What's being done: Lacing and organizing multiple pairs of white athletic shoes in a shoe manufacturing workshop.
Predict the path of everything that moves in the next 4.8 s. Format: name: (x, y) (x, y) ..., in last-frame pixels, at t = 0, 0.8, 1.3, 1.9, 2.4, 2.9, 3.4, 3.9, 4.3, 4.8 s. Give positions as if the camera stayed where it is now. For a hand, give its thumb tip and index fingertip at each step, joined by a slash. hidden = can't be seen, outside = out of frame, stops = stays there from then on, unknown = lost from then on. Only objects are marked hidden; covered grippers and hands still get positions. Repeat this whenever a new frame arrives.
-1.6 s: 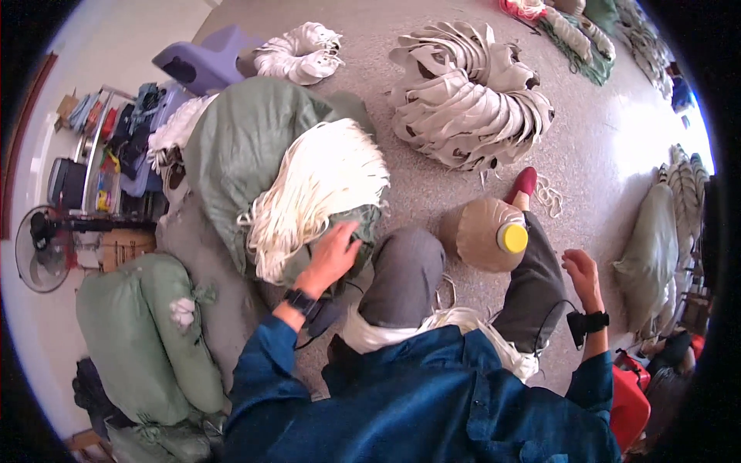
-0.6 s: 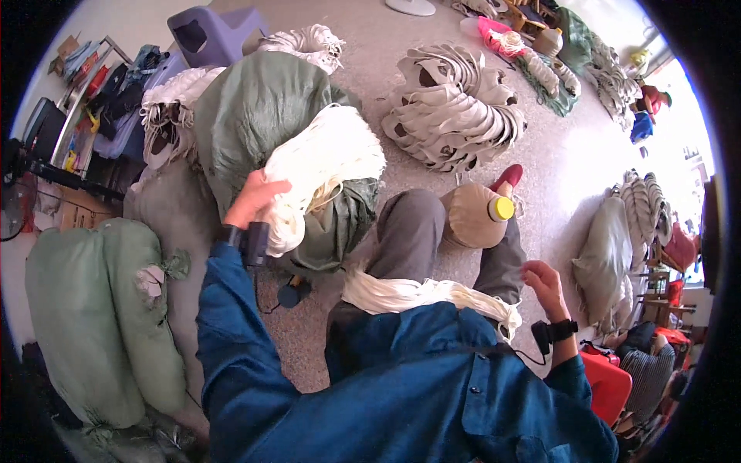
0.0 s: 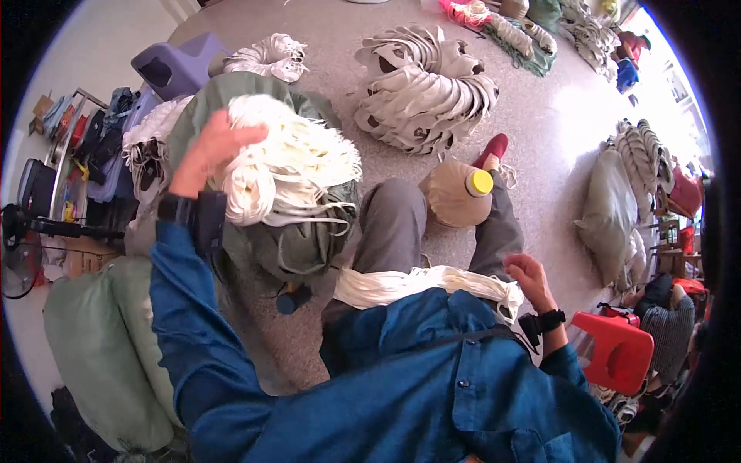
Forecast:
bundle of white shoelaces: (287, 162) (328, 198) (392, 179) (450, 182) (439, 187) (434, 188) (436, 188) (435, 186) (434, 191) (453, 145)
tied bundle of white shoe uppers: hidden hidden (286, 198) (286, 198) (294, 204) (296, 194) (301, 204) (302, 206) (277, 176) (190, 133)
left hand: (263, 127)/(265, 120) (344, 236)/(343, 216) (361, 149)/(354, 133) (321, 204)/(300, 194) (317, 202)/(304, 199) (318, 220)/(293, 210) (288, 213)/(289, 214) (279, 206)/(284, 205) (251, 160)/(251, 167) (77, 96)/(99, 95)
right hand: (510, 266)/(506, 260) (503, 266)/(498, 260) (434, 189)/(427, 168) (542, 198)/(523, 182) (520, 215)/(502, 201) (506, 211)/(491, 199) (508, 219)/(497, 202) (500, 219)/(490, 204) (494, 218)/(484, 199) (507, 156)/(490, 140)

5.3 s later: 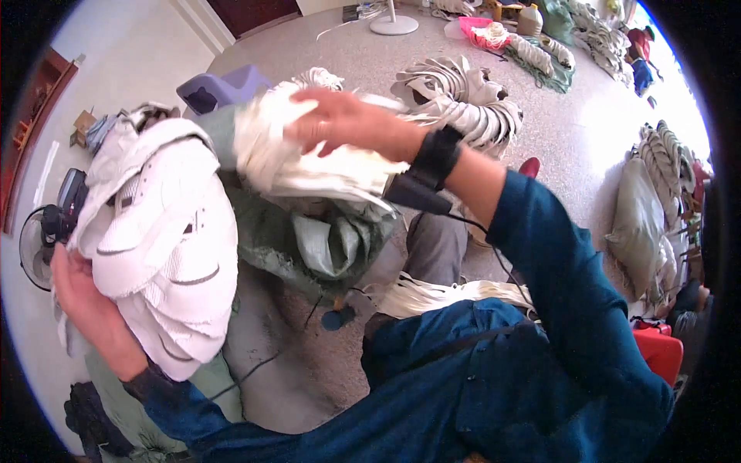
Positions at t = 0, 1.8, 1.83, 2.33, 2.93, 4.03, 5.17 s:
bundle of white shoelaces: (307, 150) (490, 203) stops
tied bundle of white shoe uppers: (162, 237) (545, 188) (543, 191) (556, 195) (558, 209) (532, 223) (526, 225)
white tie lace: hidden hidden hidden hidden (524, 216) (507, 230) (503, 233)
left hand: (60, 249)/(73, 232) (519, 219)/(528, 214) (524, 226)/(532, 222) (536, 225)/(539, 226) (504, 226)/(512, 205) (507, 225)/(514, 218) (505, 243)/(500, 236)
right hand: (301, 131)/(296, 112) (520, 293)/(529, 274) (518, 295)/(527, 277) (543, 269)/(543, 265) (565, 251)/(565, 248) (519, 248)/(515, 244) (519, 244)/(515, 247)

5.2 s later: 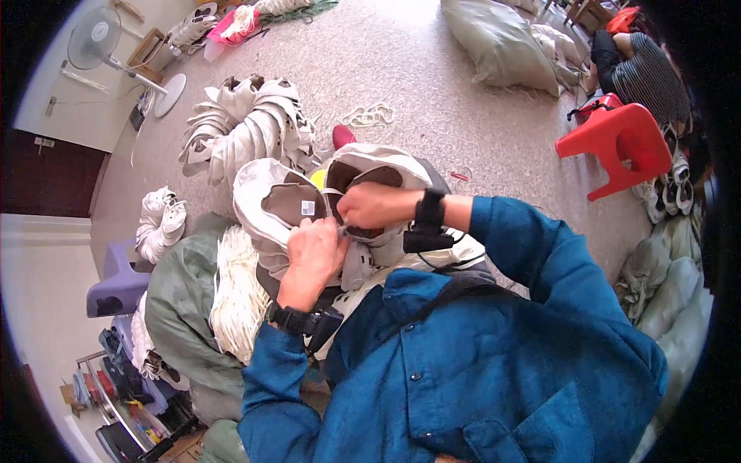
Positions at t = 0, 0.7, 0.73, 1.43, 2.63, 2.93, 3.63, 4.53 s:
white tie lace: (337, 222) (312, 180) (308, 180) (337, 208) (340, 208) (328, 199) (324, 204) (315, 191)
left hand: (342, 233)/(334, 231) (342, 218)/(337, 215) (341, 219)/(335, 217) (333, 214)/(342, 217) (348, 228)/(343, 223) (314, 207)/(322, 202) (309, 203)/(318, 199) (314, 200)/(310, 192)
right hand: (355, 222)/(357, 224) outside/(240, 34) (241, 12)/(232, 49) (353, 209)/(358, 226) (336, 204)/(327, 208) (350, 190)/(351, 193) (342, 210)/(344, 210) (323, 198)/(320, 199)

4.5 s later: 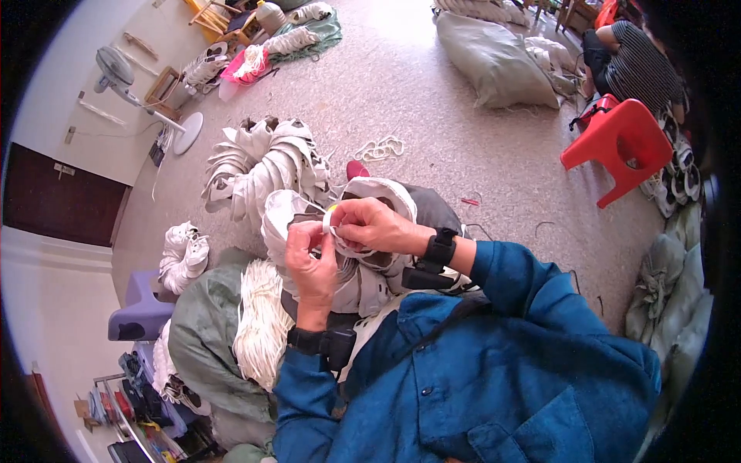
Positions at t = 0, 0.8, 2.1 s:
white tie lace: (330, 225) (345, 244) (334, 271)
left hand: (329, 232)/(325, 225) (305, 228)/(319, 224) (324, 257)/(332, 268)
right hand: (337, 230)/(334, 231) (367, 235)/(371, 241) (443, 236)/(441, 241)

